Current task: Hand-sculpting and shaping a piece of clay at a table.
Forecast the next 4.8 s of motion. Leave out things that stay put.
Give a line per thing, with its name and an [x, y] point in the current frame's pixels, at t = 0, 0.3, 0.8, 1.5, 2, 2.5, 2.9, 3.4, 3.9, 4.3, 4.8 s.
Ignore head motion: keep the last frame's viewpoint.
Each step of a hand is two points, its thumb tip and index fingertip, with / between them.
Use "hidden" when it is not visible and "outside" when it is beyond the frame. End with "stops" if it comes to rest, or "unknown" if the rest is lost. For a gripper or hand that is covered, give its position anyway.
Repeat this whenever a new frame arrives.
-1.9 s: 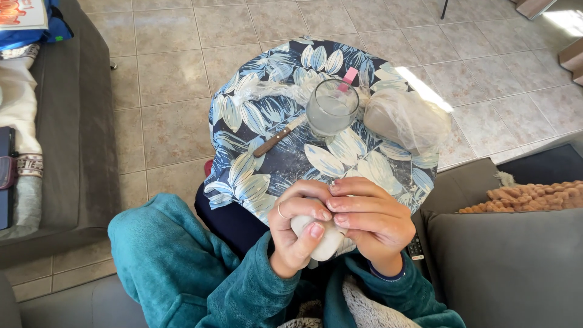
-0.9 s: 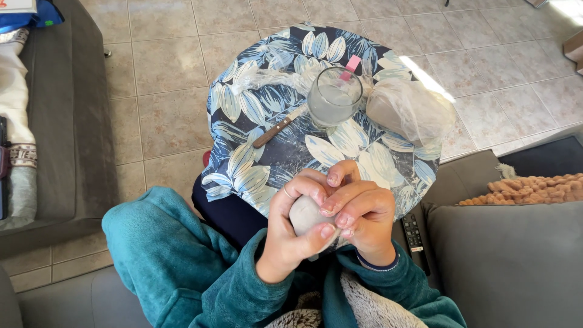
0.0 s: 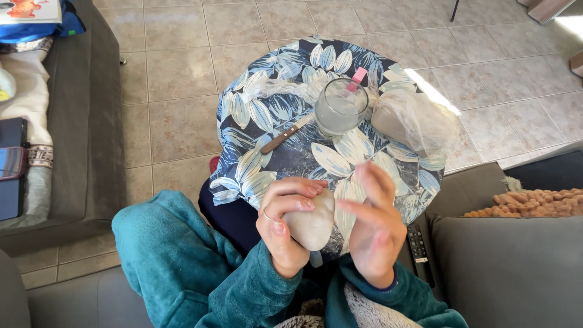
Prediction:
small grey clay pinch pot: [311, 220] [308, 219] [306, 215] [307, 210] [312, 215] [317, 214] [304, 210] [298, 208] [273, 187] [276, 202] [281, 206]
left hand: [274, 221]/[308, 204] [270, 218]/[305, 202] [274, 200]/[307, 198] [272, 180]/[308, 192] [297, 188]/[314, 191] [305, 185]/[313, 179] [288, 180]/[299, 179] [277, 179]/[289, 181] [239, 180]/[256, 161] [242, 185]/[263, 174] [256, 198]/[267, 187]
right hand: [385, 233]/[336, 204] [350, 225]/[331, 211] [330, 212]/[329, 200] [324, 214]/[332, 204] [319, 224]/[327, 209] [329, 212]/[329, 194] [308, 224]/[303, 186] [297, 238]/[289, 203] [308, 231]/[294, 212] [334, 219]/[317, 188] [301, 277]/[289, 199]

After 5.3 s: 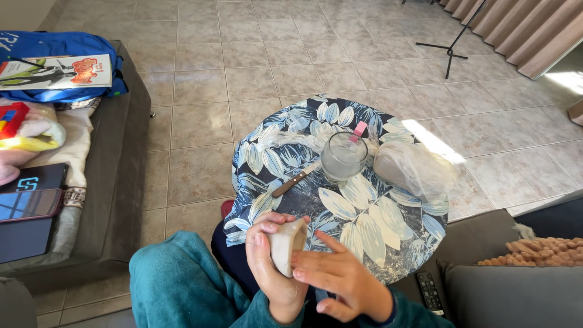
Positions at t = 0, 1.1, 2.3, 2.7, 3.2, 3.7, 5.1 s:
small grey clay pinch pot: [288, 247] [342, 257] [334, 241] [350, 260] [329, 230] [351, 234] [347, 231]
left hand: [257, 239]/[271, 229] [325, 235]/[338, 237] [303, 225]/[320, 219] [332, 244]/[345, 240] [290, 205]/[316, 206] [313, 200]/[345, 201] [347, 257]/[357, 220]
right hand: [322, 305]/[299, 267] [355, 240]/[348, 210] [371, 261]/[362, 209] [391, 291]/[371, 228] [386, 287]/[371, 253] [334, 273]/[386, 191] [348, 255]/[355, 207]

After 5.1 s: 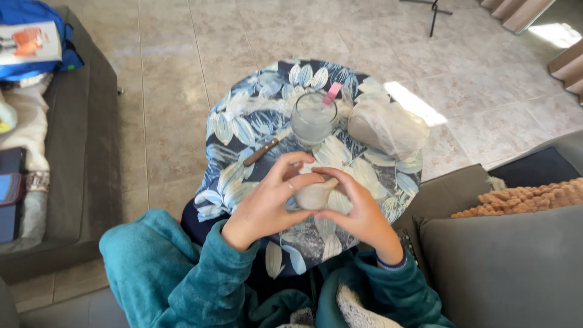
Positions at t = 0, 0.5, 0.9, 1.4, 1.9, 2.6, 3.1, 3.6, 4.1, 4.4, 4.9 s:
small grey clay pinch pot: [314, 190] [298, 215] [299, 209] [299, 206] [301, 206] [306, 210] [303, 213] [299, 212] stops
left hand: [314, 215]/[321, 177] [294, 253]/[305, 166] [302, 238]/[301, 169] [293, 240]/[294, 224] [304, 243]/[301, 181] [296, 216]/[290, 214] [301, 245]/[292, 214] [303, 251]/[280, 189] [308, 228]/[271, 178] [307, 221]/[269, 178] [311, 227]/[274, 176]
right hand: [318, 214]/[323, 165] [314, 231]/[310, 183] [316, 208]/[313, 180] [316, 198]/[315, 177] [308, 199]/[306, 174] [313, 203]/[301, 177] [305, 215]/[304, 163] [322, 211]/[309, 175] [294, 227]/[292, 212] [300, 217]/[293, 219] [307, 226]/[293, 208]

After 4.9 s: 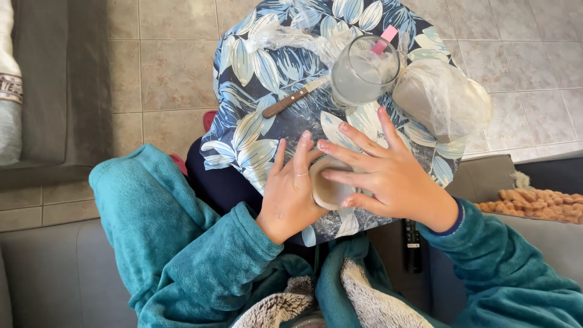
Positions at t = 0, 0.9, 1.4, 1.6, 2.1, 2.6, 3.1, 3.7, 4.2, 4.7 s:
right hand: [342, 202]/[328, 177] [354, 201]/[337, 171] [341, 200]/[326, 183] [341, 199]/[331, 193] [350, 202]/[332, 178] [342, 207]/[332, 185] [345, 210]/[333, 177] [353, 190]/[330, 191] [371, 186]/[334, 172] [350, 196]/[325, 189]

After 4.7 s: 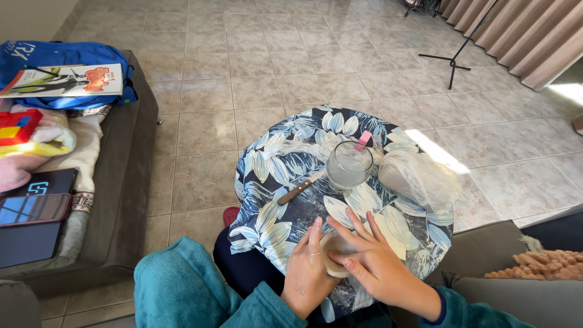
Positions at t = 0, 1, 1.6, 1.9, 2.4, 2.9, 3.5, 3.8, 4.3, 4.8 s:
right hand: [346, 262]/[327, 260] [355, 277]/[333, 248] [348, 252]/[342, 254] [345, 250]/[345, 224] [345, 271]/[335, 247] [344, 267]/[343, 265] [349, 272]/[317, 239] [354, 279]/[336, 254] [346, 276]/[341, 255] [337, 257]/[337, 260]

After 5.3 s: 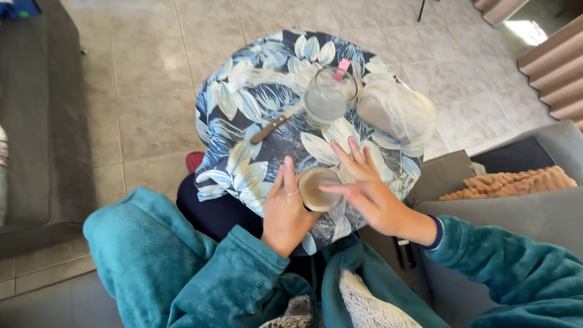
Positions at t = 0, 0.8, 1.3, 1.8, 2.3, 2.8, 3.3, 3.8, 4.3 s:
left hand: [326, 201]/[286, 154] [324, 196]/[288, 156] [326, 198]/[293, 153] [322, 202]/[288, 160] [317, 206]/[294, 167] [324, 207]/[278, 164] [319, 201]/[300, 161] [325, 198]/[289, 157] [323, 200]/[288, 161]
right hand: [345, 193]/[321, 188] [325, 195]/[324, 196] [328, 194]/[315, 182] [318, 197]/[325, 203] [320, 227]/[336, 203] [340, 228]/[327, 203] [320, 202]/[321, 197] [330, 169]/[311, 194] [319, 214]/[318, 190]

